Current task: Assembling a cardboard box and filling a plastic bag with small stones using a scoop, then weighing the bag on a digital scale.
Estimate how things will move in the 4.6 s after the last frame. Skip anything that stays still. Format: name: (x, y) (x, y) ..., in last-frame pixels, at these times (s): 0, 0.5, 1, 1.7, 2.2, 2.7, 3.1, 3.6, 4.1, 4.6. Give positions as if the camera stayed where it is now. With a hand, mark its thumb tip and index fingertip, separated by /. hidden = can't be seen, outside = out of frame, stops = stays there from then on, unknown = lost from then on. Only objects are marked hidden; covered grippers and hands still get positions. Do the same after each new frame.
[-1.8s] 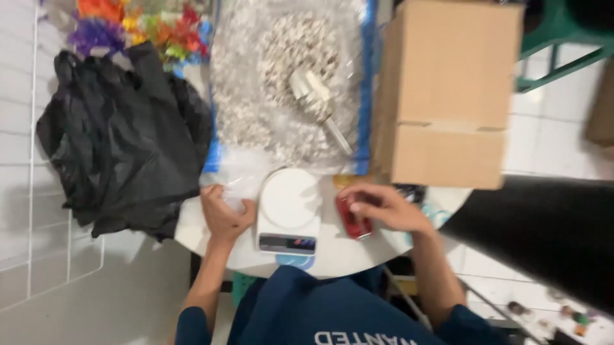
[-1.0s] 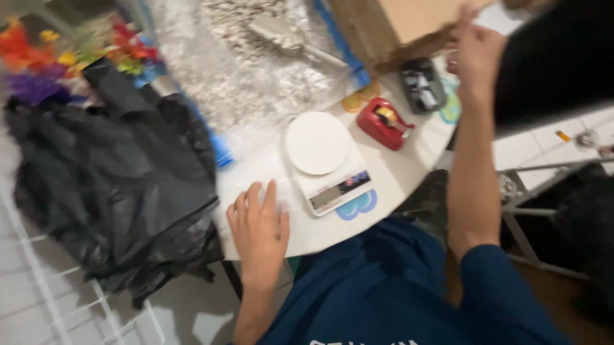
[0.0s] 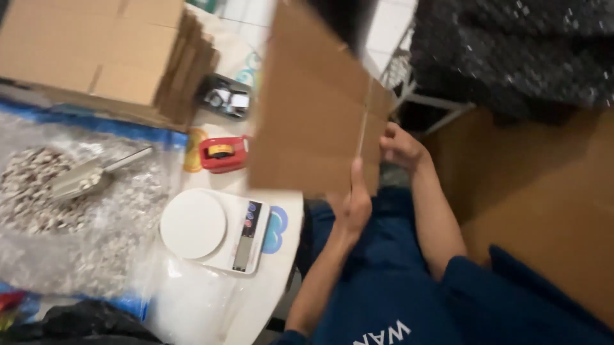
brown cardboard box: (317, 110) (343, 101) (360, 105) (356, 107) (354, 113) (360, 150) (362, 157) (355, 157) (356, 154) (363, 150)
left hand: (360, 160)/(345, 150) (357, 143)/(353, 141) (364, 137)/(359, 144) (359, 133)/(351, 141) (358, 138)/(348, 148) (359, 161)/(343, 167) (350, 174)/(331, 159) (341, 166)/(315, 158) (321, 164)/(324, 165) (328, 159)/(328, 157)
right hand: (371, 139)/(370, 130) (407, 130)/(409, 129) (411, 108)/(413, 115) (387, 95)/(400, 103) (394, 103)/(397, 109) (404, 126)/(387, 124) (395, 120)/(373, 122) (383, 121)/(367, 124) (384, 121)/(366, 124) (395, 112)/(377, 116)

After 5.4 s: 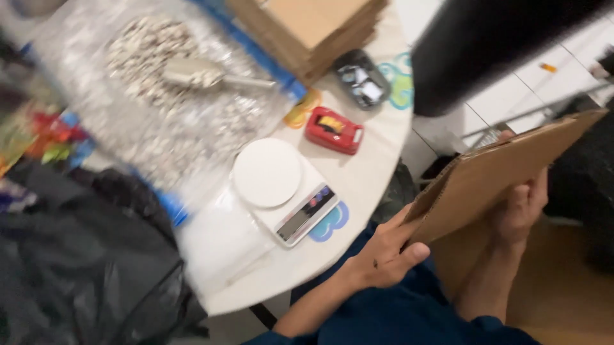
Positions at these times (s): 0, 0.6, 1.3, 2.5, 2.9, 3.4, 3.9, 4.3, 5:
brown cardboard box: (494, 177) (350, 177) (219, 90) (184, 94) (187, 91) (170, 88) (173, 108) (197, 134) (202, 122)
left hand: (422, 244)/(440, 208) (260, 283)/(280, 208) (163, 241)/(97, 121) (124, 168)/(122, 154) (182, 164)/(131, 152) (233, 149)/(148, 137) (144, 171)/(88, 145) (122, 179)/(128, 144) (127, 158)/(120, 139)
right hand: (526, 189)/(523, 142) (404, 131)/(410, 157) outside/(260, 8) (232, 112)/(209, 72) (241, 106)/(218, 57) (225, 136)/(196, 80) (256, 58)/(248, 35) (269, 96)/(216, 53) (242, 99)/(226, 80)

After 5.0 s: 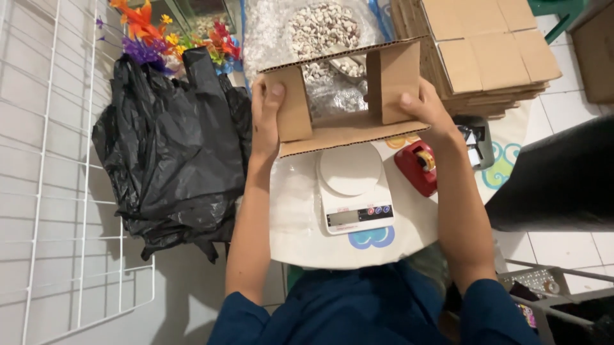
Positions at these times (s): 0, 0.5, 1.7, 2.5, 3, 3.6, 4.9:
brown cardboard box: (345, 96) (346, 95) (343, 71) (353, 78) (344, 94) (340, 100) (266, 149)
left hand: (279, 88)/(275, 74) (278, 88)/(264, 61) (297, 97)/(248, 50) (312, 109)/(270, 48) (304, 107)/(266, 62) (300, 101)/(270, 56) (242, 113)/(231, 115)
right hand: (393, 96)/(386, 77) (406, 97)/(398, 61) (408, 97)/(397, 80) (403, 71)/(434, 71) (426, 85)/(433, 40) (437, 105)/(380, 80) (285, 149)/(295, 82)

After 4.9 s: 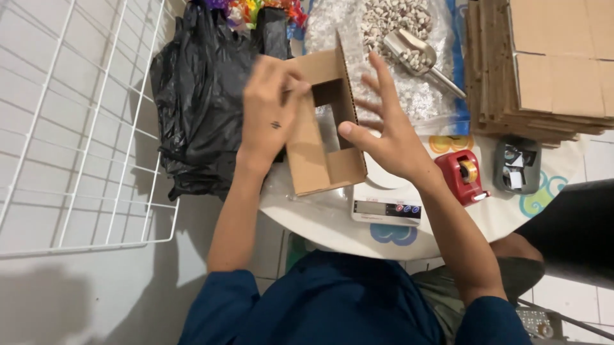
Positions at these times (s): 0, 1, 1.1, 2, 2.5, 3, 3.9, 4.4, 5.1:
brown cardboard box: (321, 120) (325, 118) (325, 119) (325, 120) (322, 120) (323, 121) (335, 109) (328, 127) (322, 142)
left hand: (306, 78)/(295, 78) (363, 195)/(351, 158) (362, 192)/(355, 163) (360, 202)/(363, 180) (348, 179)/(345, 135) (344, 171)/(279, 121) (291, 201)/(284, 148) (304, 207)/(281, 150) (318, 189)/(312, 150)
right hand: (343, 123)/(369, 59) (370, 131)/(346, 70) (366, 128)/(345, 72) (319, 128)/(331, 88) (354, 118)/(327, 102) (344, 155)/(350, 101) (375, 157)/(383, 142) (338, 205)/(371, 131) (331, 194)/(368, 144)

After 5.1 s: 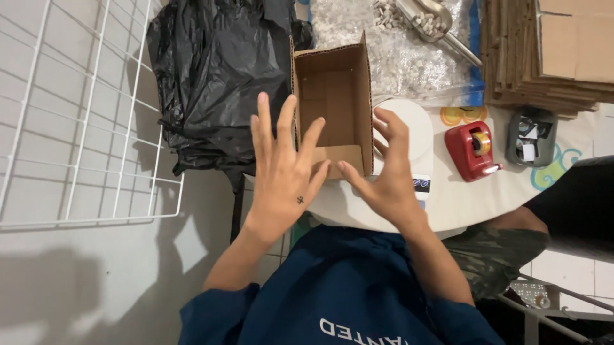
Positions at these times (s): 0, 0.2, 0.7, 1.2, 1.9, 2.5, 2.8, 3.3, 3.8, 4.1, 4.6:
brown cardboard box: (332, 110) (332, 108) (325, 106) (327, 114) (326, 108) (323, 114) (317, 117) (323, 116) (328, 115) (330, 114) (333, 118)
left hand: (327, 160)/(321, 118) (345, 142)/(342, 102) (316, 36)/(329, 40) (334, 101)/(332, 77) (312, 183)/(272, 160) (275, 126)/(233, 70) (282, 77)/(289, 41) (338, 98)/(329, 40) (330, 65)/(328, 41) (321, 68)/(329, 43) (315, 79)/(324, 48)
right hand: (341, 164)/(380, 111) (341, 162)/(372, 115) (321, 201)/(335, 128) (338, 172)/(341, 122) (341, 60)/(340, 45) (373, 127)/(402, 125) (340, 174)/(351, 206) (309, 171)/(309, 207) (354, 97)/(366, 71) (371, 81)/(343, 70) (371, 89)/(364, 91)

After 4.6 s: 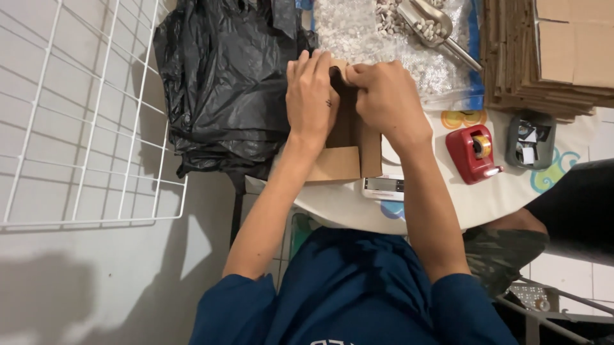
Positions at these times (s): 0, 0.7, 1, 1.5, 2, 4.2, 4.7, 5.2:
brown cardboard box: (336, 123) (331, 124) (331, 122) (327, 117) (370, 116) hidden hidden (598, 28)
left hand: (318, 84)/(327, 54) (329, 80)/(342, 62) (315, 68)/(341, 66) (308, 79)/(291, 52) (355, 105)/(328, 47) (294, 124)/(280, 111) (296, 120)/(283, 110) (292, 124)/(280, 106)
right hand: (374, 94)/(367, 96) (347, 92)/(338, 79) (349, 88)/(349, 75) (345, 87)/(358, 70) (416, 81)/(419, 70) unknown

